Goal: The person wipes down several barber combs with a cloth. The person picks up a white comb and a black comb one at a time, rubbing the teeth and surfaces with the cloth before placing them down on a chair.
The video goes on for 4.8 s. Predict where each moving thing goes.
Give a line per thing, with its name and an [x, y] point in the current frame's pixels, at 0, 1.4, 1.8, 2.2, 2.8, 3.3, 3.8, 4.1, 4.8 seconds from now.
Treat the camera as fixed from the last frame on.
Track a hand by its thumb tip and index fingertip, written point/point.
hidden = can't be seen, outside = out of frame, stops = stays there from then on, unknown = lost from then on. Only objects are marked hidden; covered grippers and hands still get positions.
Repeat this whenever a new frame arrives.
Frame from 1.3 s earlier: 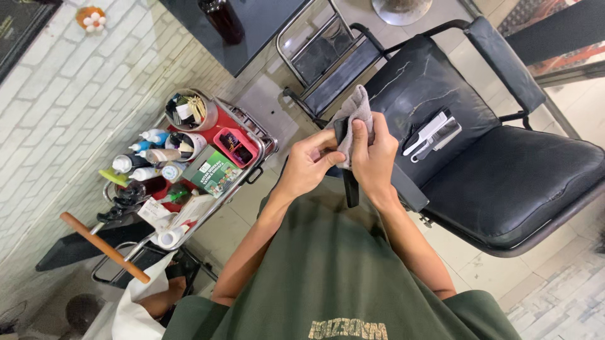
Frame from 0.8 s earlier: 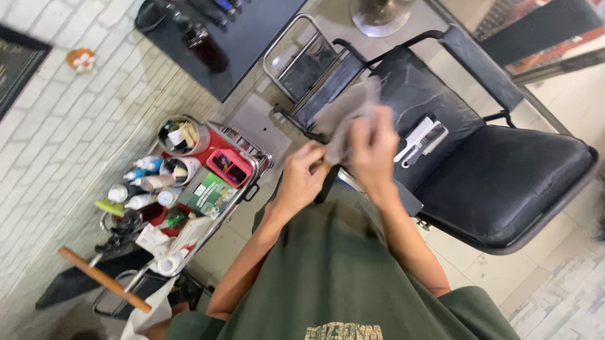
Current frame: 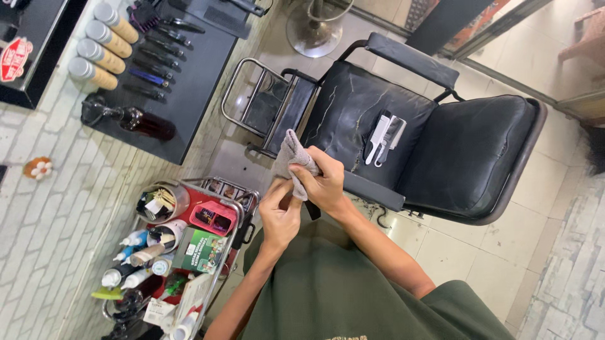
grey cloth: [294, 161] [346, 176] [365, 178] [409, 195] [404, 219] [396, 214] [394, 213] [384, 213] [330, 217]
black comb: [312, 207] [330, 167] [336, 176] [342, 164] [382, 133] [391, 127] [393, 135] stops
left hand: [304, 189]/[299, 181] [318, 161]/[318, 152] [325, 159]/[324, 154] [327, 137]/[326, 133] [383, 119]/[381, 118] [394, 116]/[392, 114] [383, 115]/[383, 112] [355, 120]/[355, 118] [250, 190]/[253, 184]
right hand: [291, 165]/[298, 159] [346, 178]/[351, 177] [359, 168]/[363, 174] [436, 181]/[425, 181] [424, 206]/[415, 208] [410, 201]/[402, 208] [409, 200]/[401, 205] [400, 196]/[393, 203] [338, 197]/[338, 204]

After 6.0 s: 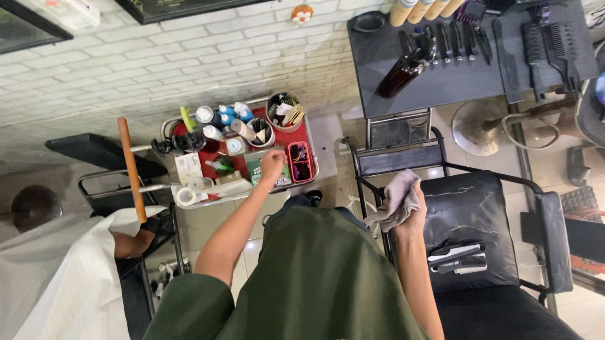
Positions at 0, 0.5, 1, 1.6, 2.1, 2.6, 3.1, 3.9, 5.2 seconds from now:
grey cloth: [396, 200] [383, 205] [385, 209] [387, 210] [385, 208] [402, 170] [456, 216] [486, 270] [472, 284]
white wide-head comb: [283, 110] [283, 110] [283, 110] [290, 97] [276, 81] [333, 107] [465, 187] [554, 247] [566, 255]
left hand: [281, 149]/[287, 150] [283, 135]/[282, 133] [272, 108]/[273, 107] [285, 103]/[286, 97] [265, 83]/[263, 73] [315, 90]/[316, 82] [453, 175]/[442, 163] [542, 225]/[526, 209] [548, 231]/[539, 217]
right hand: [419, 184]/[406, 181] [404, 205]/[400, 201] [402, 206]/[398, 200] [404, 210]/[398, 201] [402, 208]/[399, 202] [415, 174]/[415, 159] [449, 215]/[465, 206] [494, 279]/[502, 260] [486, 289]/[483, 278]

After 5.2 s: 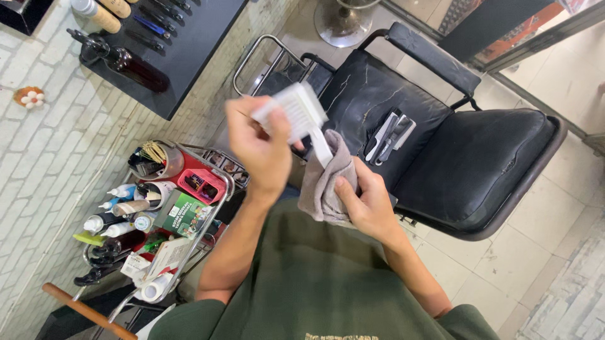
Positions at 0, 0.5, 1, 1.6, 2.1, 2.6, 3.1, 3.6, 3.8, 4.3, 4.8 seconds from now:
grey cloth: [327, 184] [339, 187] [331, 195] [327, 193] [332, 203] [323, 203] [326, 200] [324, 199] [325, 201] [337, 197] [325, 180]
white wide-head comb: [301, 115] [323, 127] [315, 128] [324, 145] [323, 152] [315, 140] [324, 140] [318, 134] [311, 130] [282, 119] [320, 136]
left hand: [280, 109]/[266, 105] [309, 120]/[299, 116] [300, 121]/[291, 110] [318, 144]/[303, 135] [314, 153]/[299, 143] [301, 133]/[289, 123] [314, 132]/[304, 124] [305, 123]/[297, 115] [295, 119]/[286, 110] [253, 104]/[246, 99] [313, 132]/[300, 122]
right hand: [337, 179]/[333, 169] [346, 173]/[342, 166] [336, 183]/[335, 176] [336, 171]/[325, 163] [335, 178]/[320, 164] [330, 193]/[321, 166] [335, 183]/[324, 160] [331, 191]/[327, 179] [331, 189]/[330, 181] [346, 187]/[341, 168] [331, 165]/[328, 156]

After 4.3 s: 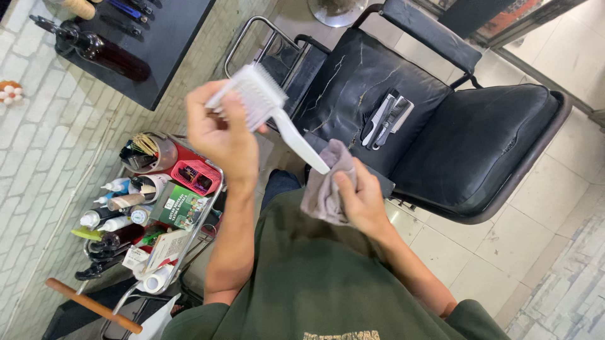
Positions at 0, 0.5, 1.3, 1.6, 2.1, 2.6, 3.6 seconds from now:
grey cloth: [329, 186] [315, 169] [318, 176] [326, 180] [310, 175] [327, 160] [331, 151]
white wide-head comb: [265, 106] [306, 122] [294, 110] [265, 101] [289, 111] [287, 132] [304, 100]
left hand: [232, 92]/[226, 87] [298, 119]/[284, 109] [271, 100]/[262, 93] [228, 80]/[224, 77] [268, 98]/[258, 95] [262, 117]/[254, 109] [322, 129]/[338, 129]
right hand: [337, 175]/[332, 156] [320, 153]/[318, 144] [324, 169]/[327, 165] [335, 171]/[331, 158] [318, 166]/[317, 158] [354, 149]/[333, 137] [323, 166]/[331, 149]

